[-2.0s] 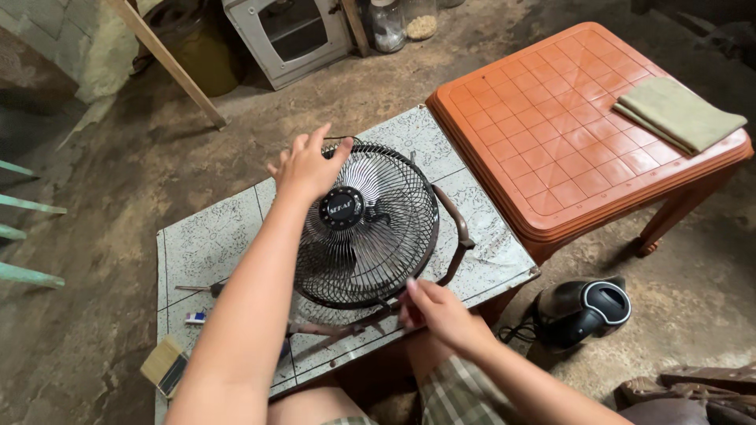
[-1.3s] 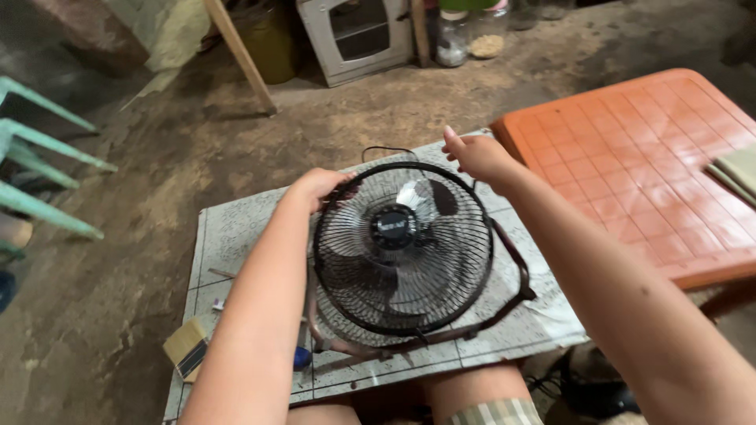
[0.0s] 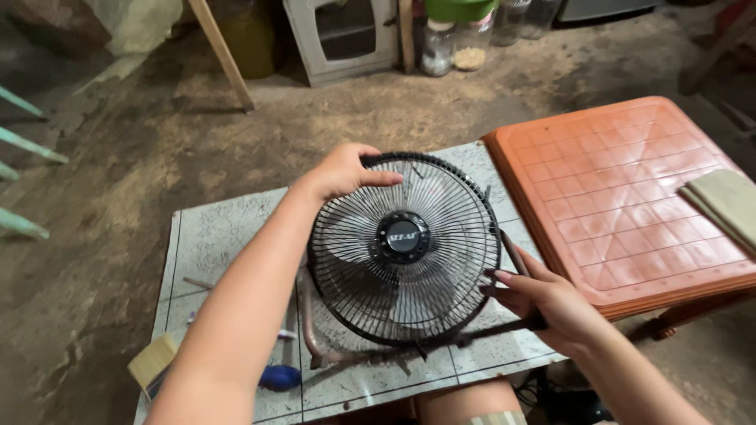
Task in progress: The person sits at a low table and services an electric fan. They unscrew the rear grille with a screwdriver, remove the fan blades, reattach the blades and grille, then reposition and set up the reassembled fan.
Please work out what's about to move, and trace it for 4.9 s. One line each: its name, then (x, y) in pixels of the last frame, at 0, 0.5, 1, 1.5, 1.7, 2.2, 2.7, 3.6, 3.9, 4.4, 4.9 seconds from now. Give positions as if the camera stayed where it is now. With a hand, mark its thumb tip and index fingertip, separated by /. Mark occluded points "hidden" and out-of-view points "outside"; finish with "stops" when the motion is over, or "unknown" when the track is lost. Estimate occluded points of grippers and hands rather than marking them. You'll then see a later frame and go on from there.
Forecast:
black electric fan: (405, 251) (401, 198) (393, 203) (378, 190) (372, 212) (370, 240) (369, 258) (364, 260) (366, 262) (367, 269) (370, 272)
left hand: (397, 184)/(388, 169) (390, 229)/(368, 119) (370, 243)/(340, 143) (366, 166)/(354, 78) (367, 178)/(351, 101) (385, 135)/(366, 161) (406, 168)/(385, 175) (404, 173)/(393, 175) (405, 173)/(393, 177) (408, 180)/(395, 184) (411, 182)/(396, 186)
right hand: (507, 277)/(496, 242) (470, 263)/(496, 211) (498, 222)/(478, 201) (481, 198)/(459, 192) (477, 213)/(456, 214) (454, 246)/(447, 235) (464, 278)/(476, 252) (473, 235)/(473, 225) (458, 214)/(455, 207) (453, 219)/(445, 213) (453, 209)/(457, 223)

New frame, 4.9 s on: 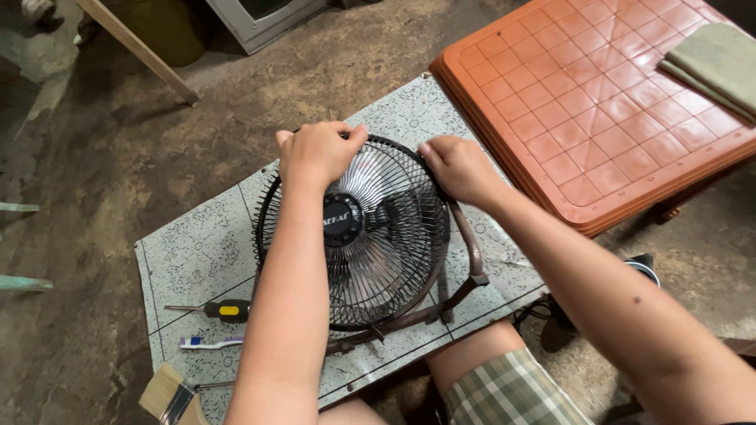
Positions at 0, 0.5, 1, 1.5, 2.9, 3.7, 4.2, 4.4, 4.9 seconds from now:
black electric fan: (357, 234) (365, 235) (369, 209) (362, 195) (362, 185) (360, 187) (357, 193) (356, 190) (358, 196)
left hand: (365, 131)/(353, 140) (374, 133)/(363, 143) (354, 105)/(342, 87) (363, 294)/(375, 295) (362, 264)/(371, 270) (362, 266)/(372, 273) (359, 247)/(347, 267) (368, 142)/(340, 104) (384, 169)/(368, 134)
right hand: (419, 147)/(429, 160) (418, 136)/(435, 160) (467, 172)/(462, 163) (435, 290)/(425, 284) (393, 289)/(412, 268) (398, 293)/(418, 249) (398, 294)/(420, 255) (390, 293)/(417, 252) (393, 288)/(421, 261)

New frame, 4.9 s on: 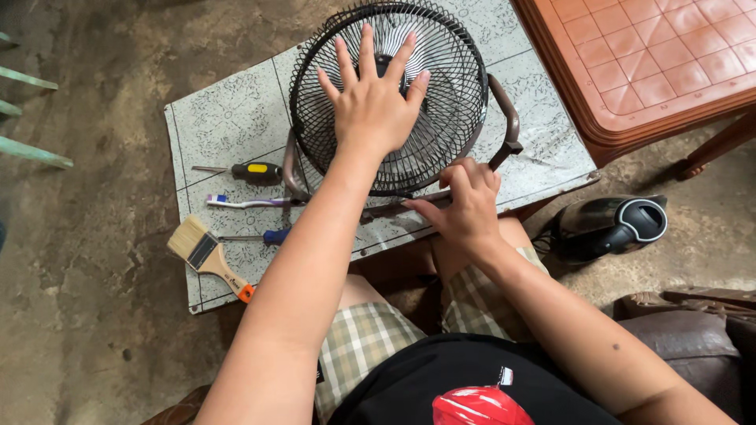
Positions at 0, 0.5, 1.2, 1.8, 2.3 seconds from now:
black electric fan: (391, 103) (394, 105) (397, 102) (403, 94) (390, 3)
left hand: (424, 75)/(413, 34) (430, 78)/(418, 35) (295, 94)/(264, 81) (319, 112)/(341, 125) (306, 86)/(294, 60)
right hand: (411, 205)/(445, 180) (413, 201)/(447, 192) (518, 147)/(529, 143) (517, 90)/(503, 91) (506, 66)/(504, 27)

